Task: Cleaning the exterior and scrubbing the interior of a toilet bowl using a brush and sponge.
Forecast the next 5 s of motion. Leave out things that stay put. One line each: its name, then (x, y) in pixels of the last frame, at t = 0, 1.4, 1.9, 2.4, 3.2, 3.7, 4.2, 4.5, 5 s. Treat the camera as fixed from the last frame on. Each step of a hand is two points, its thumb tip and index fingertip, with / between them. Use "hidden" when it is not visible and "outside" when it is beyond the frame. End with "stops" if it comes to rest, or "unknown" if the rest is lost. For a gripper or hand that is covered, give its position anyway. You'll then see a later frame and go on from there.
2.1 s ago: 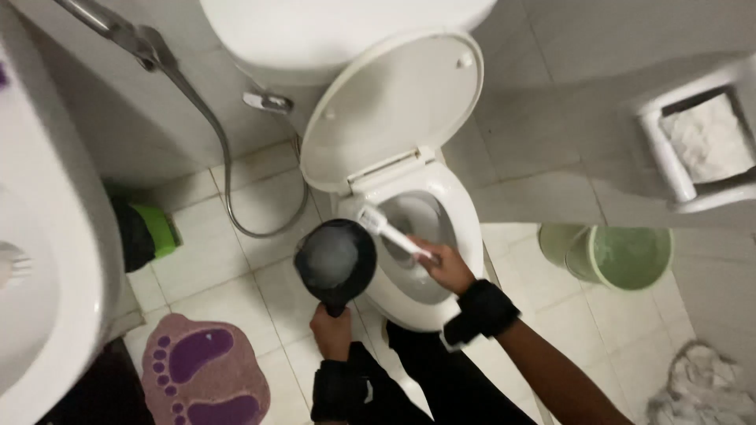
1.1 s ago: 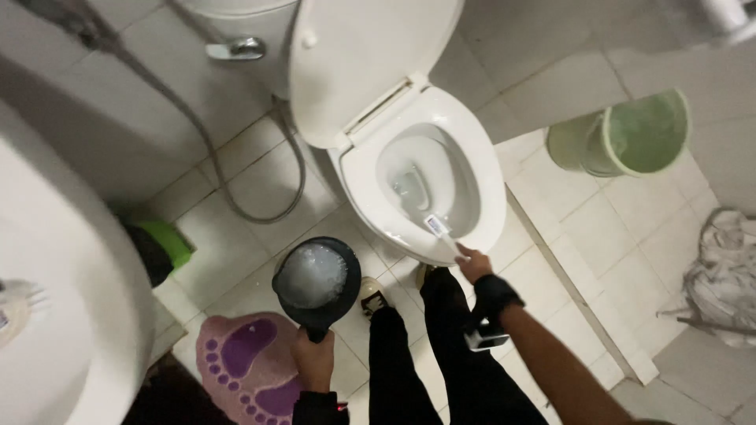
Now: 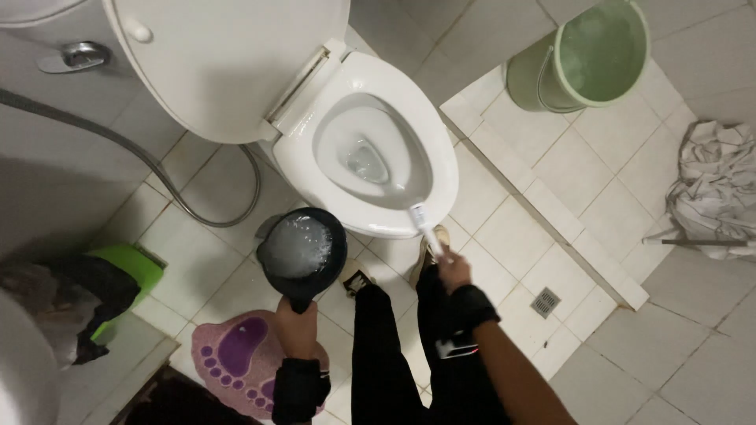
black plastic water dipper: (302, 254) (361, 223) (367, 224) (383, 204) (346, 200) (342, 206) (343, 211) (340, 211) (473, 228)
white scrub brush: (429, 233) (459, 207) (428, 57) (436, 173) (460, 139) (461, 119) (408, 85) (422, 134) (511, 176)
left hand: (311, 299)/(303, 298) (381, 260)/(374, 265) (391, 262)/(377, 260) (392, 246)/(386, 253) (363, 239)/(356, 242) (358, 247)/(351, 246) (357, 250)/(348, 250) (353, 255)/(346, 253) (443, 269)/(433, 261)
right hand: (435, 255)/(438, 243) (487, 214)/(477, 200) (453, 78)/(444, 60) (479, 176)/(464, 159) (481, 124)/(469, 118) (485, 114)/(472, 103) (424, 101)/(419, 85) (434, 152)/(437, 142) (518, 201)/(512, 202)

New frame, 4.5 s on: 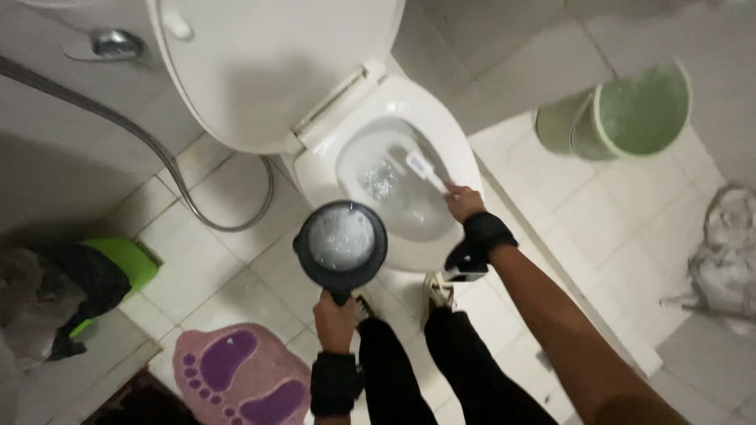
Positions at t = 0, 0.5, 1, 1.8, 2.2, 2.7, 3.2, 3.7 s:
black plastic water dipper: (341, 247) (477, 284) (522, 297) (491, 209) (527, 223) (515, 239) (478, 243) (485, 230)
white scrub brush: (432, 177) (520, 235) (537, 242) (542, 183) (572, 184) (554, 201) (515, 202) (509, 179)
left hand: (349, 296)/(341, 293) (443, 326)/(433, 315) (496, 333)/(492, 324) (433, 260)/(430, 246) (422, 247)/(421, 223) (440, 243)/(439, 234) (451, 248)/(438, 224) (450, 268)/(434, 249)
right hand: (443, 197)/(447, 186) (525, 263)/(518, 261) (545, 291)/(550, 274) (520, 227)/(521, 217) (550, 249)/(555, 251) (549, 258)/(546, 247) (520, 246)/(523, 232) (517, 223)/(515, 214)

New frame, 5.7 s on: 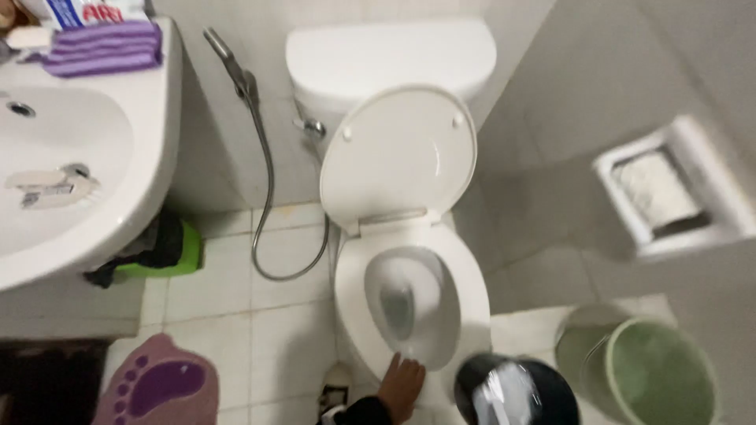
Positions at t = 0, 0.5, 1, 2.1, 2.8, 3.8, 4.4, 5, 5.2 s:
black plastic water dipper: hidden hidden (450, 318) (341, 266) (349, 272) (338, 252) (362, 262) (359, 259) (343, 264)
white scrub brush: hidden hidden (434, 333) (351, 280) (368, 275) (414, 97) (470, 148) (369, 270) (363, 207)
white toilet seat: (411, 305) (390, 158) (377, 116) (367, 128) stops
left hand: (407, 396)/(415, 372) (353, 179)/(361, 152) (342, 142)/(323, 105) (359, 296)/(351, 287) (347, 312)/(338, 315) (337, 304)/(333, 307) (348, 315)/(343, 323) (352, 312)/(346, 316) (341, 317)/(333, 327)

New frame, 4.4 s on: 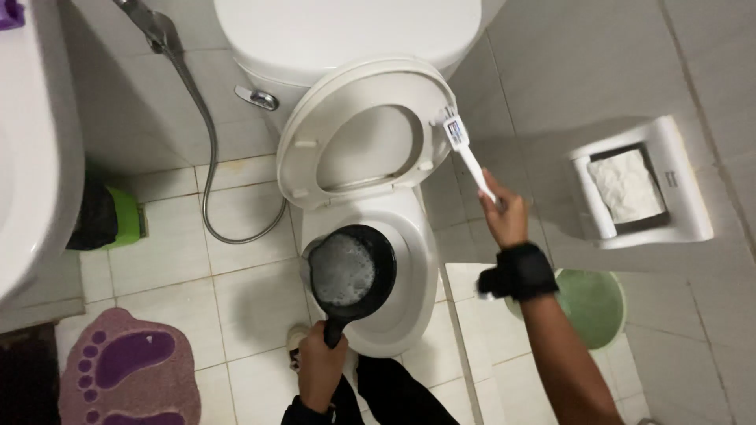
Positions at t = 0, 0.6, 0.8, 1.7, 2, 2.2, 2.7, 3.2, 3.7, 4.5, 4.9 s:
black plastic water dipper: (350, 274) (346, 271) (328, 274) (286, 307) (301, 315) (310, 309) (348, 274) (332, 274) (312, 289) (235, 332) (228, 342)
white scrub brush: (469, 158) (362, 294) (355, 231) (372, 195) (362, 212) (368, 216) (365, 300) (444, 171) (424, 207) (362, 230) (386, 230)
left hand: (341, 333)/(336, 342) (345, 331)/(338, 334) (332, 333)/(325, 343) (295, 367)/(291, 373) (301, 369)/(296, 374) (306, 366)/(300, 367) (340, 338)/(332, 342) (329, 332)/(321, 342) (321, 351)/(311, 353) (259, 400)/(250, 401) (249, 406)/(239, 409)
right hand: (481, 192)/(485, 172) (393, 316)/(382, 291) (384, 271)/(375, 242) (386, 212)/(378, 203) (384, 221)/(375, 210) (401, 242)/(392, 222) (405, 315)/(386, 290) (455, 203)/(460, 187) (428, 224)/(422, 221) (374, 238)/(370, 240) (401, 257)/(396, 239)

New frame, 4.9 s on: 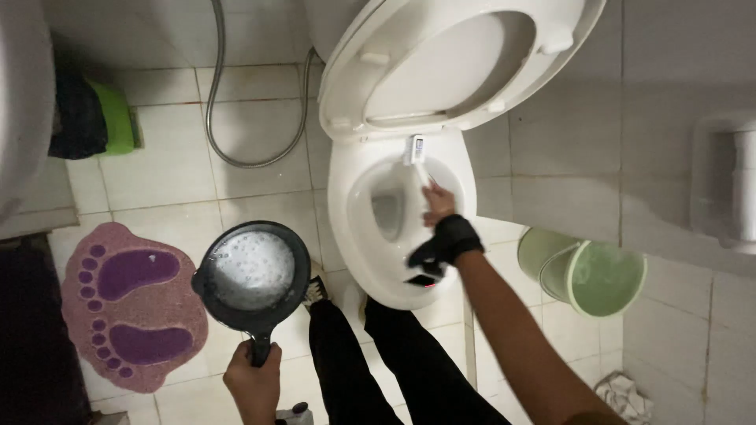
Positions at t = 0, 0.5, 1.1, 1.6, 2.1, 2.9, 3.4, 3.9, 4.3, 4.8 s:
black plastic water dipper: (252, 277) (310, 260) (379, 245) (344, 236) (327, 246) (312, 250) (315, 258) (325, 250) (320, 239) (285, 264)
white scrub brush: (421, 169) (396, 252) (389, 264) (473, 75) (443, 113) (458, 117) (429, 101) (375, 271) (358, 245) (382, 170)
left hand: (275, 346)/(263, 347) (305, 325)/(295, 320) (363, 311)/(352, 305) (349, 309)/(340, 313) (335, 312)/(325, 324) (318, 321)/(311, 323) (315, 322)/(307, 329) (323, 317)/(309, 308) (318, 303)/(309, 300) (286, 324)/(279, 329)
right hand: (432, 202)/(430, 181) (425, 282)/(426, 255) (430, 282)/(424, 254) (542, 122)/(535, 79) (492, 143)/(484, 111) (486, 144)/(479, 122) (469, 132)/(462, 110) (413, 295)/(402, 269) (390, 264)/(382, 242) (402, 205)/(395, 178)

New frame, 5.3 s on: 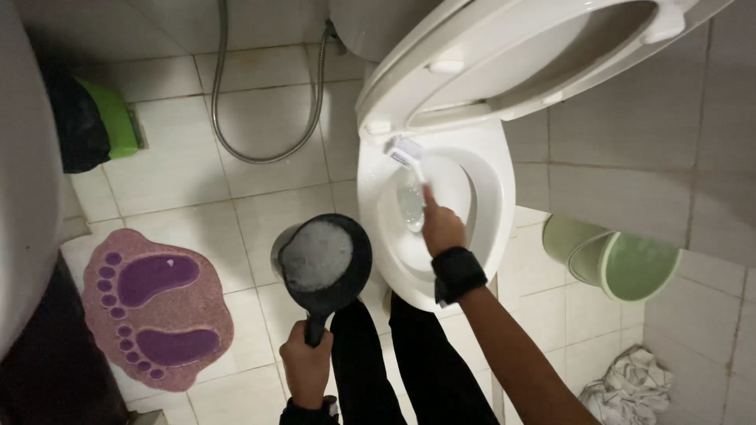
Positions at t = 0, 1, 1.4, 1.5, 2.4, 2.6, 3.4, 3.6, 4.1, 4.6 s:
black plastic water dipper: (323, 263) (353, 252) (353, 236) (351, 240) (366, 245) (370, 252) (302, 289) (300, 299) (307, 296) (311, 294)
white scrub brush: (415, 169) (469, 160) (466, 145) (467, 149) (413, 267) (399, 256) (380, 201) (399, 259) (385, 230) (406, 287)
left hand: (326, 328)/(318, 330) (342, 315)/(328, 300) (347, 302)/(334, 284) (348, 302)/(332, 285) (366, 308)/(352, 299) (367, 315)/(355, 308) (308, 355)/(300, 360) (306, 358)/(297, 363) (313, 360)/(306, 365) (316, 356)/(307, 367)
right hand: (422, 210)/(423, 182) (468, 188)/(473, 174) (474, 169)/(470, 157) (479, 166)/(467, 167) (454, 304)/(447, 273) (434, 293)/(421, 263) (397, 244)/(400, 224) (413, 284)/(417, 266) (395, 253)/(399, 239) (412, 318)/(418, 297)

